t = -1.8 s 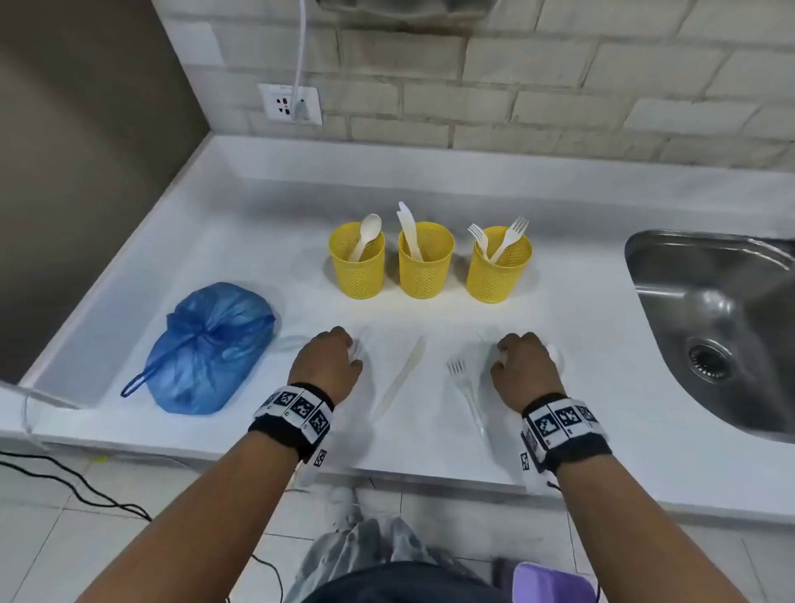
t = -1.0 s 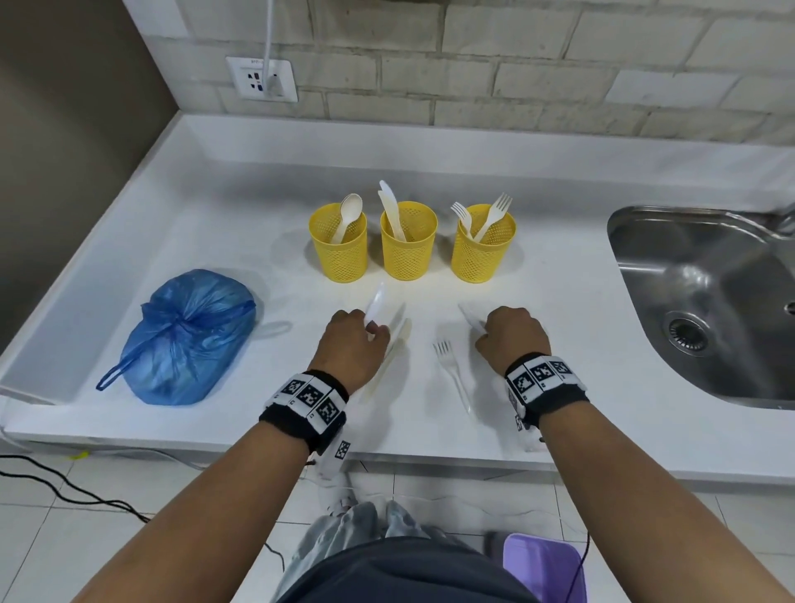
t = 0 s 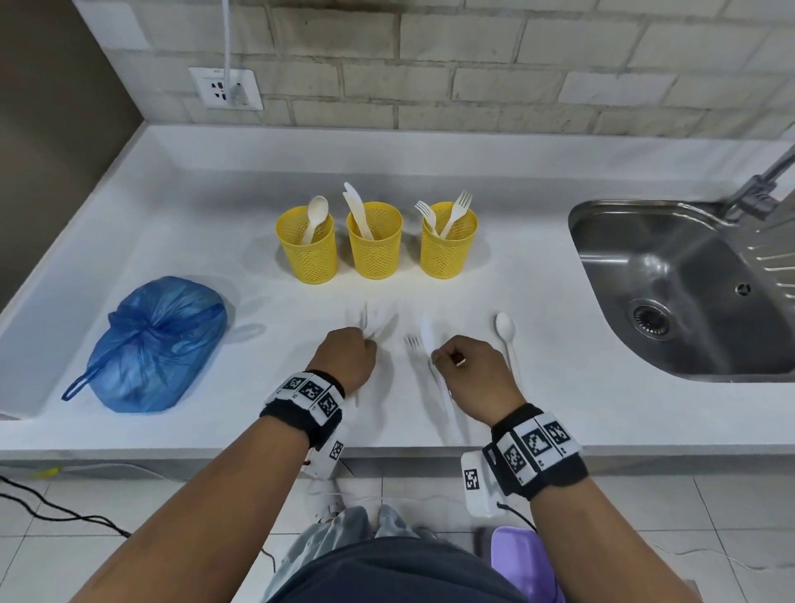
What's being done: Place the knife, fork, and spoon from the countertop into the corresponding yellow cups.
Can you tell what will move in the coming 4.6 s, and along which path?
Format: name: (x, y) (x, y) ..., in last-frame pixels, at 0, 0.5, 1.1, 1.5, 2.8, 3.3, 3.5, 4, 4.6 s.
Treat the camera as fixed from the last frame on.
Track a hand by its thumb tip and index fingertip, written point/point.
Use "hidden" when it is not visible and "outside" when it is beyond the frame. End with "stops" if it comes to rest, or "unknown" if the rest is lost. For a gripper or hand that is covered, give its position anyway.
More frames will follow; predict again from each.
white plastic knife: (364, 323) (378, 354) (391, 331) (412, 328) (421, 313) (366, 269) (341, 240) (253, 165) (278, 153)
cream plastic knife: (375, 332) (389, 356) (402, 338) (421, 332) (440, 320) (380, 271) (346, 235) (231, 147) (263, 138)
white plastic knife: (431, 348) (401, 375) (398, 334) (417, 330) (425, 314) (370, 270) (345, 241) (257, 166) (282, 156)
white plastic fork: (424, 367) (424, 367) (424, 367) (427, 369) (462, 346) (432, 333) (397, 316) (358, 243) (433, 175)
white plastic spoon: (509, 348) (509, 348) (509, 348) (508, 335) (462, 352) (429, 327) (400, 306) (303, 227) (295, 204)
left hand: (366, 338)/(360, 354) (390, 352)/(405, 360) (409, 341)/(395, 363) (434, 367)/(407, 359) (463, 355)/(422, 344) (410, 305)/(380, 305) (384, 283)/(352, 278) (298, 217)/(262, 203) (292, 192)/(278, 187)
right hand: (438, 352)/(441, 368) (412, 353)/(415, 355) (441, 330)/(442, 329) (505, 337)/(520, 332) (462, 344)/(459, 354) (430, 326)/(429, 337) (400, 310)/(403, 322) (368, 254)/(372, 262) (460, 180)/(467, 194)

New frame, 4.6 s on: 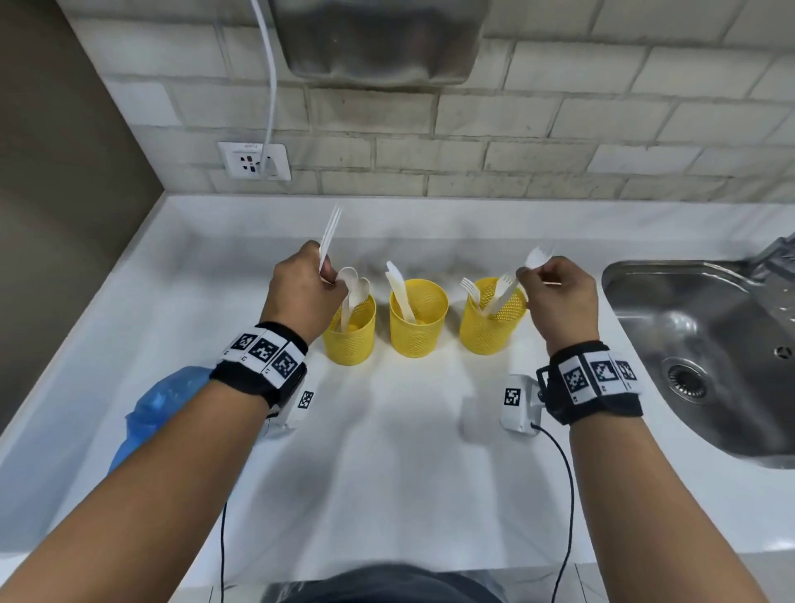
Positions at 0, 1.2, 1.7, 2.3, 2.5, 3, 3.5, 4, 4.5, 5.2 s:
white plastic knife: (327, 241) (345, 296) (379, 294) (380, 293) (382, 292) (384, 280) (449, 244) (429, 288) (401, 280) (401, 280)
cream plastic knife: (329, 242) (347, 298) (382, 295) (389, 289) (392, 287) (399, 285) (451, 254) (432, 290) (419, 282) (419, 282)
white plastic knife: (330, 244) (349, 299) (383, 298) (396, 315) (397, 315) (398, 319) (463, 260) (441, 287) (431, 283) (431, 283)
white plastic fork: (518, 281) (483, 290) stops
left hand: (339, 280)/(326, 276) (344, 331)/(340, 322) (380, 303)/(380, 331) (370, 312)/(389, 329) (374, 314)/(390, 318) (373, 311)/(392, 324) (339, 302)/(346, 300) (342, 329)/(352, 321) (343, 330)/(352, 322) (338, 324)/(347, 314)
right hand: (522, 267)/(529, 282) (491, 326)/(489, 320) (395, 293)/(394, 295) (403, 284)/(396, 285) (404, 283)/(399, 285) (397, 279)/(396, 304) (468, 225)/(463, 239) (429, 267)/(436, 262) (425, 336)/(418, 324) (417, 325)/(411, 314)

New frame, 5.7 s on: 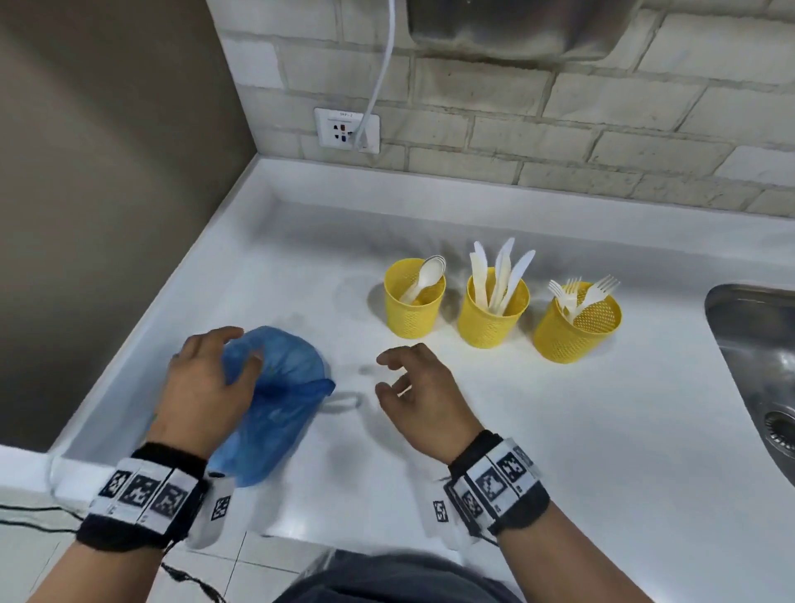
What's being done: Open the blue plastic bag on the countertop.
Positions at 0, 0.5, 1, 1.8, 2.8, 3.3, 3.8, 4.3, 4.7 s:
blue plastic bag: (271, 400) (258, 408) (348, 435) (547, 487) (581, 489) (582, 489) (593, 495) (618, 499) (679, 520)
left hand: (252, 361)/(239, 340) (230, 385)/(225, 365) (313, 405)/(315, 388) (486, 440)/(489, 419) (541, 452)/(554, 429) (535, 429)/(535, 424) (511, 404)/(509, 377) (548, 366)/(533, 375) (530, 364)/(527, 340)
right hand: (381, 387)/(377, 361) (296, 416)/(304, 365) (380, 428)/(379, 388) (552, 473)/(556, 421) (568, 472)/(566, 462) (579, 457)/(575, 460) (638, 496)/(633, 474) (623, 461)/(622, 461) (760, 477)/(756, 493)

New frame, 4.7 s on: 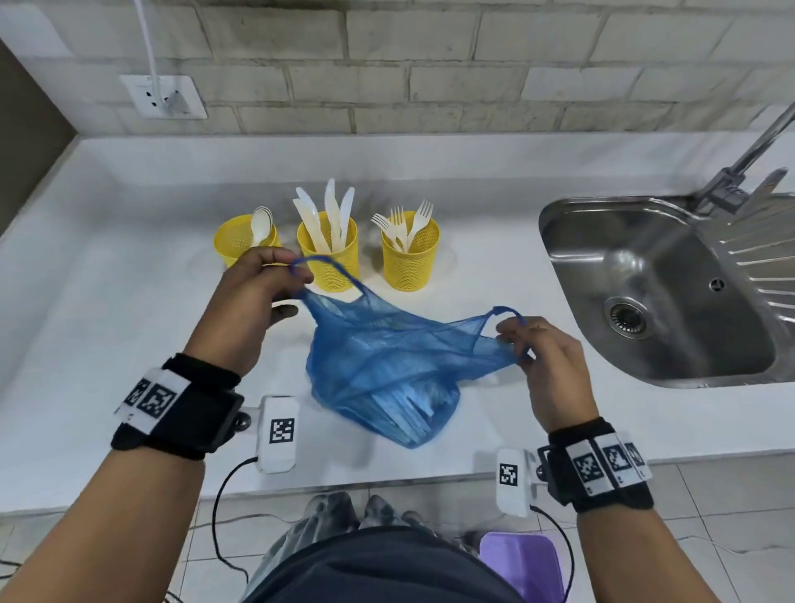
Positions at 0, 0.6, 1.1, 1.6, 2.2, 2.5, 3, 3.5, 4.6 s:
blue plastic bag: (385, 369) (402, 381) (385, 369) (369, 336) (366, 380) (372, 381) (374, 362) (383, 372) (381, 364)
bunch of white plastic cutlery: hidden (395, 345) (373, 336) (365, 321) (375, 366) (375, 366) (373, 349) (386, 352) (380, 362)
left hand: (300, 278)/(300, 258) (384, 343)/(371, 294) (334, 295)/(345, 310) (267, 262)/(276, 266) (279, 320)/(294, 331) (318, 329)/(292, 304) (295, 288)/(311, 314) (322, 340)/(298, 331) (298, 352)/(316, 342)
right hand: (519, 338)/(509, 350) (465, 327)/(489, 348) (462, 350)/(475, 365) (463, 311)/(455, 301) (456, 331)/(451, 334) (433, 347)/(459, 323) (456, 297)/(444, 319) (449, 325)/(467, 340) (459, 356)/(456, 353)

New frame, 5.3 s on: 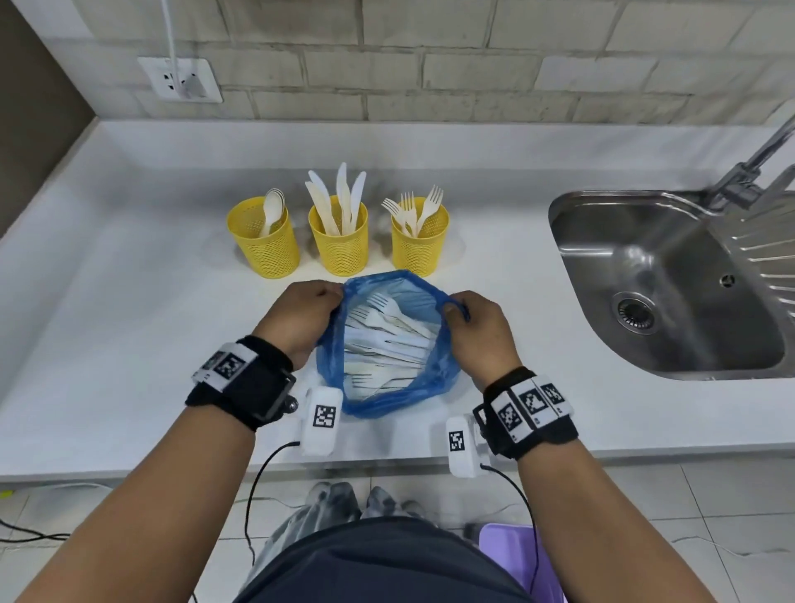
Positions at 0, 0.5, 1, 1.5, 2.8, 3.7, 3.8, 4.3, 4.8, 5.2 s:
blue plastic bag: (389, 344) (389, 349) (392, 346) (394, 361) (385, 353) (383, 349) (384, 351) (384, 357) (378, 348) (376, 351)
left hand: (335, 295)/(345, 308) (338, 290)/(346, 301) (330, 282)/(334, 290) (342, 369)/(310, 372) (313, 317)/(322, 334) (312, 289)/(330, 307) (320, 292)/(334, 304) (325, 375)/(300, 388) (304, 362)/(317, 336) (299, 325)/(287, 315)
right hand: (453, 307)/(444, 317) (462, 310)/(462, 325) (465, 299)/(461, 300) (435, 356)/(465, 392) (449, 330)/(444, 338) (448, 306)/(439, 304) (444, 313)/(440, 311) (433, 358)/(451, 355) (441, 399)/(433, 364) (458, 360)/(458, 348)

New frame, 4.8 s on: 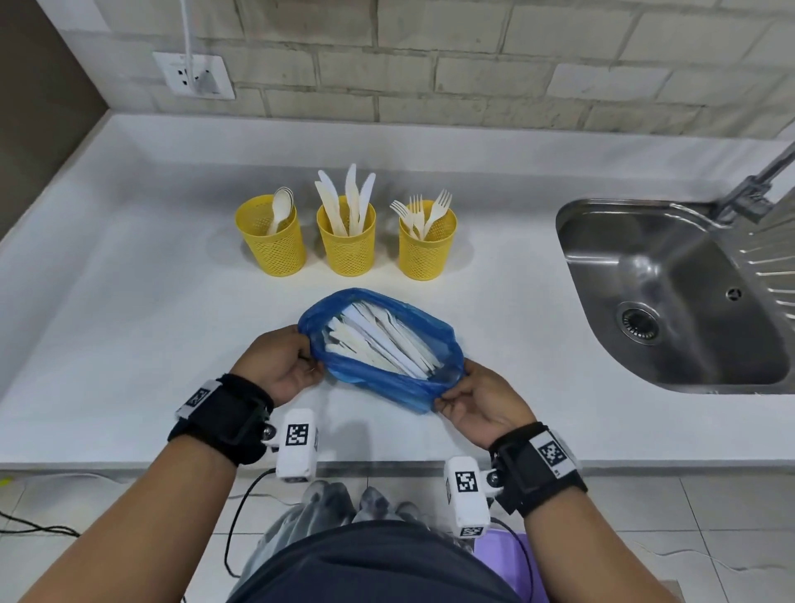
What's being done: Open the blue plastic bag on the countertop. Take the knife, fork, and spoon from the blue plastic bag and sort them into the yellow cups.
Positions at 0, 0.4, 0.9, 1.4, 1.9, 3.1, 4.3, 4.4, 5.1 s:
blue plastic bag: (381, 349) (380, 353) (369, 355) (356, 362) (350, 355) stops
bunch of white plastic cutlery: (379, 341) (377, 345) (369, 350) (357, 356) (347, 356) (340, 350) (345, 339) (345, 337) (352, 340)
left hand: (308, 361)/(322, 336) (304, 324)/(292, 314) (348, 380)/(316, 351) (306, 359)/(287, 320) (319, 379)/(291, 405) (318, 366)/(302, 360) (334, 342)/(309, 335) (337, 340)/(315, 332) (331, 331)/(324, 326)
right hand: (444, 403)/(437, 368) (462, 365)/(462, 352) (416, 362)/(422, 332) (415, 355)/(415, 332) (386, 365)/(393, 366) (360, 343)/(369, 348) (350, 342)/(360, 348) (359, 342)/(363, 344) (370, 332)/(369, 338)

